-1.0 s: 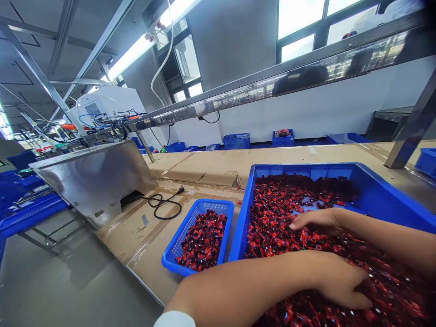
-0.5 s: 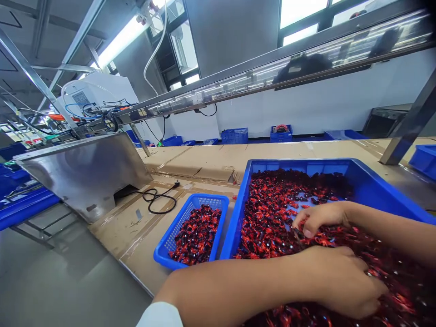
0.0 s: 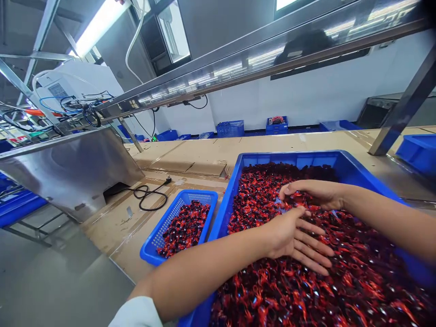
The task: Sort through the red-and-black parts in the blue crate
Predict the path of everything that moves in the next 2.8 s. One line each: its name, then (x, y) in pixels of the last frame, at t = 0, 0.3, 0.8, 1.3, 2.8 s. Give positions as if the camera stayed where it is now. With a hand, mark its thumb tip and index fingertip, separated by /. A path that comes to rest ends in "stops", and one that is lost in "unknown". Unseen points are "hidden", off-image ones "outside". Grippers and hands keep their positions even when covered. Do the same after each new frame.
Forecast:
left hand: (300, 217)/(324, 238) (296, 215)/(323, 223) (280, 197)/(307, 200) (283, 200)/(305, 199) (276, 196)/(305, 204)
right hand: (280, 194)/(281, 203) (272, 192)/(271, 196) (272, 209)/(265, 206) (284, 202)/(270, 200) (297, 181)/(296, 179)

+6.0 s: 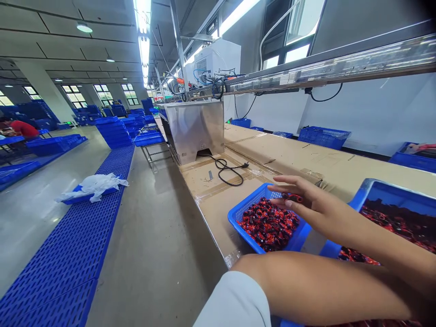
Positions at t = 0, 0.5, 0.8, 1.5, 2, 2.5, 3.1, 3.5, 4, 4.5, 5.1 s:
right hand: (282, 198)/(272, 180) (383, 188)/(356, 176) outside outside outside outside outside unknown

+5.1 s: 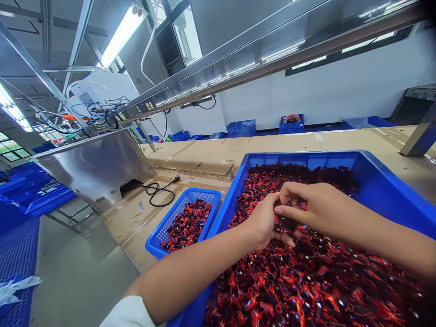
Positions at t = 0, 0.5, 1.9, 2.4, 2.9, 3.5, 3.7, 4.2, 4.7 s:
handful of red-and-black parts: (284, 223) (285, 216) (291, 216) (284, 214) (277, 212) (270, 207) (271, 207) (270, 205) (274, 209)
few red-and-black parts: hidden (293, 187) (271, 190) hidden hidden hidden hidden hidden hidden
left hand: (285, 197)/(296, 209) (280, 191)/(305, 203) (290, 190)/(299, 198) unknown
right hand: (275, 207)/(286, 208) (289, 182)/(304, 191) (262, 172)/(283, 191) (167, 195)/(185, 195) (285, 193)/(285, 187) (285, 213)/(270, 191) (290, 204)/(278, 198) (295, 203)/(284, 198) (310, 175)/(317, 199)

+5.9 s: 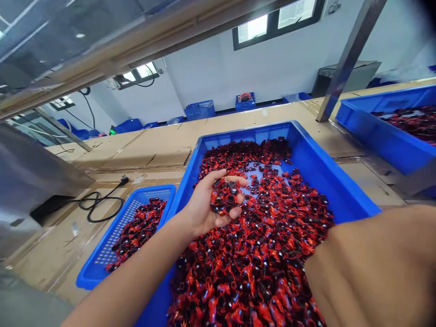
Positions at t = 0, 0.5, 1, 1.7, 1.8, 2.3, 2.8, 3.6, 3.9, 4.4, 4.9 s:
handful of red-and-black parts: (224, 196) (224, 196) (226, 198) (233, 204) (233, 204) (231, 201) (231, 200) (230, 201) (229, 199) (228, 198) (226, 197)
red-and-black plastic part: hidden hidden hidden hidden (246, 189) (251, 184) (255, 176) hidden hidden hidden hidden
left hand: (225, 173)/(248, 182) (227, 173)/(243, 182) (229, 172)/(246, 185) (231, 179)/(246, 193) (230, 178)/(247, 188) (227, 175)/(249, 182) (227, 174)/(249, 182) (226, 173)/(246, 181) (226, 173)/(245, 179) (227, 176)/(238, 187) (228, 176)/(232, 184)

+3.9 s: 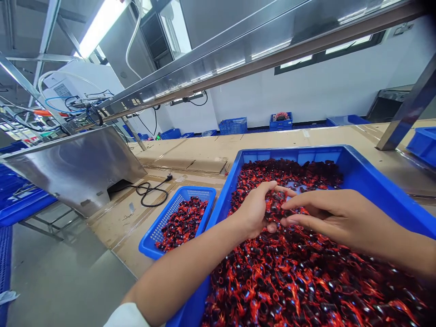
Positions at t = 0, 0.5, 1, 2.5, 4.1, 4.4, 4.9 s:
handful of red-and-black parts: (275, 208) (274, 207) (273, 205) (275, 212) (280, 215) stops
left hand: (275, 183)/(294, 192) (274, 186)/(287, 197) (276, 186)/(282, 194) (280, 190)/(290, 203) (268, 176)/(308, 210) (268, 175)/(301, 209) (270, 173)/(297, 195)
right hand: (286, 220)/(280, 216) (286, 216)/(280, 211) (293, 209)/(289, 204) (293, 217)/(275, 211) unknown

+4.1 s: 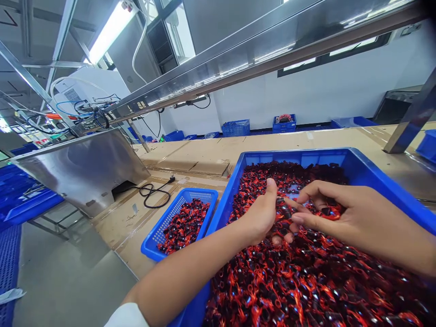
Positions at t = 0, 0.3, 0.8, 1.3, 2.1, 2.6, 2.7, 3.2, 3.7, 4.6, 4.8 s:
handful of red-and-black parts: (283, 219) (284, 219) (281, 217) (286, 219) (278, 213) (285, 225) (285, 227) (286, 223) (284, 223) (284, 222) (286, 228)
left hand: (271, 179)/(312, 215) (270, 178)/(304, 213) (273, 177)/(300, 199) (286, 188)/(304, 209) (277, 173)/(303, 197) (273, 177)/(311, 213) (277, 179)/(312, 217) (302, 193)/(301, 206) (299, 192)/(296, 205) (302, 198)/(296, 181) (303, 199)/(293, 176)

